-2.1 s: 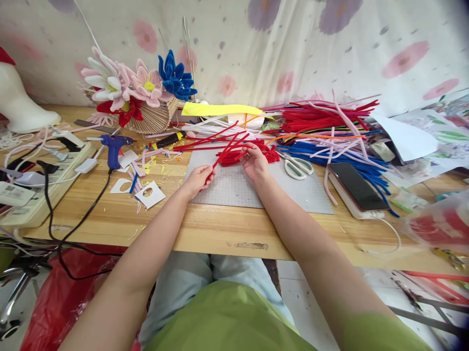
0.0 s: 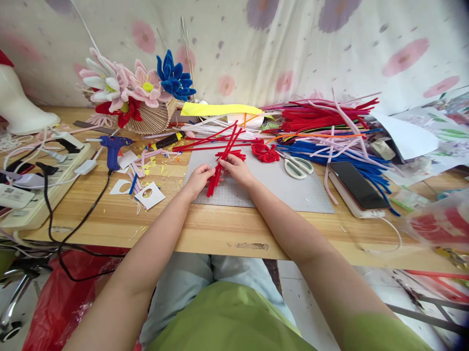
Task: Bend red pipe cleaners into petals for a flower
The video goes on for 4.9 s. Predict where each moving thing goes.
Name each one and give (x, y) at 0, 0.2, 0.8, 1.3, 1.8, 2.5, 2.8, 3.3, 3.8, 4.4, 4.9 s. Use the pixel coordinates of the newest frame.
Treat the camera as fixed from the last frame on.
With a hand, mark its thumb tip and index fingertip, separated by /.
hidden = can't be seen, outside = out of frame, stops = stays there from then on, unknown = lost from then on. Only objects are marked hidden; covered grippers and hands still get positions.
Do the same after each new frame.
red pipe cleaner petal bundle: (221, 166) (222, 166) (216, 169) (219, 171) (215, 171) (211, 171) (209, 169) (208, 169) (212, 169) (202, 163) (200, 162)
left hand: (219, 168)/(211, 173) (220, 169)/(212, 173) (221, 172)/(216, 175) (223, 174)/(215, 175) (219, 170)/(211, 173) (216, 164)/(211, 167) (211, 160)/(208, 164) (210, 160)/(204, 161) (217, 168)/(210, 166) (208, 159)/(201, 162) (206, 158)/(199, 162)
right hand: (218, 160)/(220, 161) (222, 156)/(223, 161) (215, 170)/(217, 162) (220, 175)/(220, 163) (217, 173)/(219, 166) (221, 173)/(216, 172) (219, 174)/(214, 172) (219, 172)/(214, 171) (218, 170)/(216, 169) (211, 174)/(217, 168) (207, 172)/(209, 175)

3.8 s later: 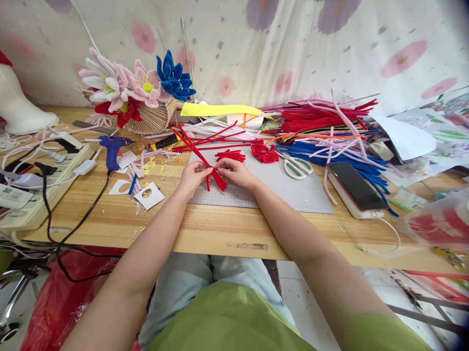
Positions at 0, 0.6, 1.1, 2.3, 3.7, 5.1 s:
red pipe cleaner petal bundle: (211, 170) (202, 163) (200, 163) (205, 167) (209, 170) (225, 160)
left hand: (217, 168)/(209, 166) (208, 159)/(201, 163) (205, 158)/(199, 163) (210, 162)/(204, 165) (214, 165)/(210, 167) (229, 164)/(225, 171)
right hand: (218, 171)/(216, 169) (210, 174)/(217, 168) (207, 172)/(208, 176) (208, 181)/(211, 180) (210, 171)/(215, 175) (221, 152)/(227, 156)

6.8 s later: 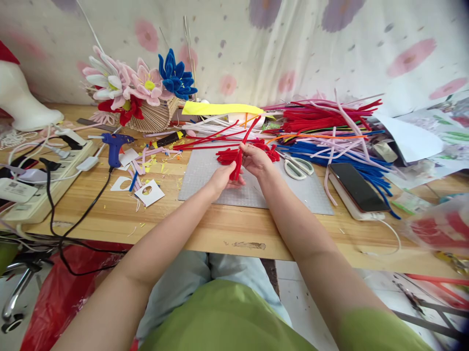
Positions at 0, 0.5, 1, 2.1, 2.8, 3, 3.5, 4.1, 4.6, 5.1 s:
red pipe cleaner petal bundle: (238, 159) (228, 165) (225, 167) (221, 167) (221, 165) (221, 164) (221, 159) (222, 163) (215, 168) (222, 168)
left hand: (237, 160)/(242, 171) (232, 160)/(232, 166) (226, 162)/(230, 163) (223, 162)/(225, 162) (225, 160)/(224, 162) (221, 161)/(223, 160) (225, 164)/(223, 166) (227, 159)/(223, 161) (217, 155)/(215, 158) (204, 149)/(203, 149)
right hand: (237, 144)/(243, 150) (227, 151)/(232, 156) (228, 148)/(231, 158) (222, 157)/(227, 162) (226, 155)/(231, 150) (230, 155)/(232, 152) (224, 158)/(225, 161) (224, 152)/(224, 152) (216, 162)/(213, 165) (221, 164)/(220, 166)

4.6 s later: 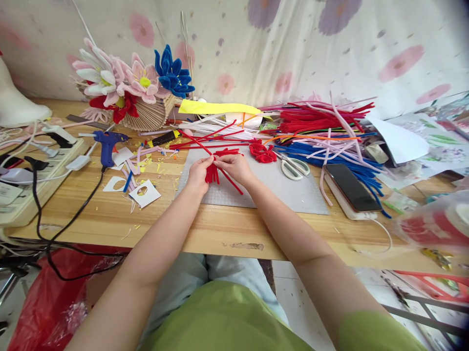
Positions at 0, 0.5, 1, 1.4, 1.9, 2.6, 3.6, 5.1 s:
left hand: (215, 155)/(212, 157) (201, 149)/(200, 148) (218, 162)/(213, 162) (219, 161)/(214, 161) (212, 162)/(211, 163) (216, 166)/(211, 164) (212, 156)/(207, 160) (223, 151)/(225, 154)
right hand: (214, 162)/(211, 165) (219, 164)/(218, 166) (218, 161)/(218, 164) (218, 162)/(219, 166) (212, 166)/(213, 172) (215, 166)/(214, 169) (209, 170)/(210, 172) (215, 156)/(213, 169)

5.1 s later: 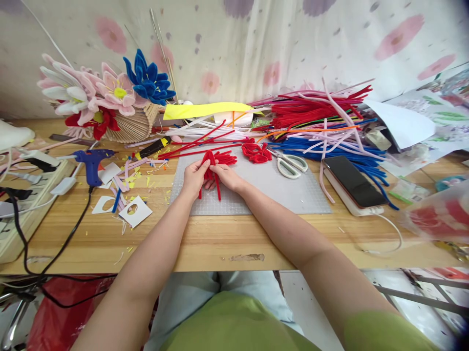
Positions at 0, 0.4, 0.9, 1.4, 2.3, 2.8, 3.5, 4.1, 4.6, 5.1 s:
red pipe cleaner petal bundle: (209, 171) (206, 165) (214, 176) (217, 180) (218, 178) (217, 173) stops
left hand: (212, 159)/(216, 160) (206, 158)/(209, 158) (213, 165)/(223, 169) (223, 174)/(221, 176) (216, 171)/(213, 171) (215, 165)/(215, 166) (222, 171)/(222, 172) (220, 172)/(225, 169) (222, 173)/(226, 171) (225, 174)/(227, 172)
right hand: (205, 163)/(205, 177) (213, 157)/(216, 169) (212, 164)/(214, 169) (218, 170)/(216, 168) (215, 167)/(219, 169) (215, 162)/(220, 164) (215, 157)/(220, 159) (213, 164)/(215, 167) (215, 161)/(214, 164) (215, 163)/(213, 163)

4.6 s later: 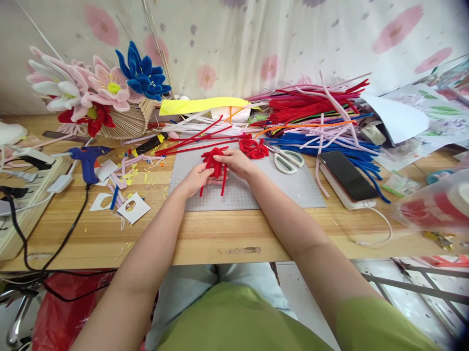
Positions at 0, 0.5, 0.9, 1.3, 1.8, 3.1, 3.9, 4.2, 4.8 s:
red pipe cleaner petal bundle: (215, 168) (215, 167) (212, 166) (215, 164) (214, 163) (213, 157) (213, 160) (213, 160) (218, 166)
left hand: (219, 169)/(223, 167) (222, 170)/(224, 168) (222, 167)/(220, 172) (218, 158)/(224, 171) (215, 163)/(217, 163) (217, 161)/(218, 168) (216, 164)/(217, 167) (217, 167)/(217, 170) (222, 172)/(224, 175)
right hand: (212, 157)/(211, 160) (212, 159)/(210, 160) (209, 158)/(212, 165) (212, 149)/(213, 161) (214, 147)/(209, 155) (213, 151)/(213, 160) (210, 160)/(216, 165) (209, 160)/(216, 166) (223, 152)/(212, 156)

